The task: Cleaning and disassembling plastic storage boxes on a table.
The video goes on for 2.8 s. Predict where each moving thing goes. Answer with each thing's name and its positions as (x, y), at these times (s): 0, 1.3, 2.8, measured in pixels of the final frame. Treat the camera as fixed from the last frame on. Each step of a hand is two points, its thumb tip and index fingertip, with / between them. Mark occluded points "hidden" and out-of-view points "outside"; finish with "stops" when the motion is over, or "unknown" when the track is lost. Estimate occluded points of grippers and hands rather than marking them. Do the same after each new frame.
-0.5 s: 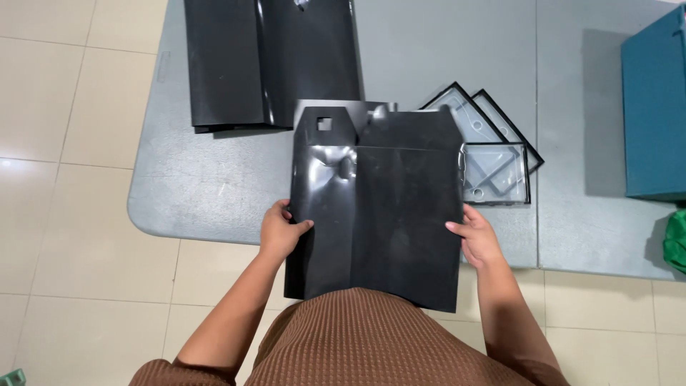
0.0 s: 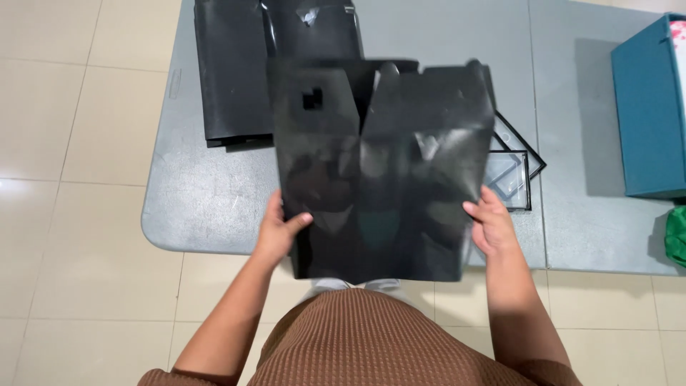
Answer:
flattened black plastic box: (381, 175) (285, 72) (425, 98)
clear panel with black frame: (499, 180) (499, 180) (661, 201)
left hand: (311, 217)/(294, 186) (297, 164)/(283, 128) (549, 201)/(539, 183)
right hand: (464, 208)/(466, 180) (374, 192)/(380, 161) (675, 218)/(683, 216)

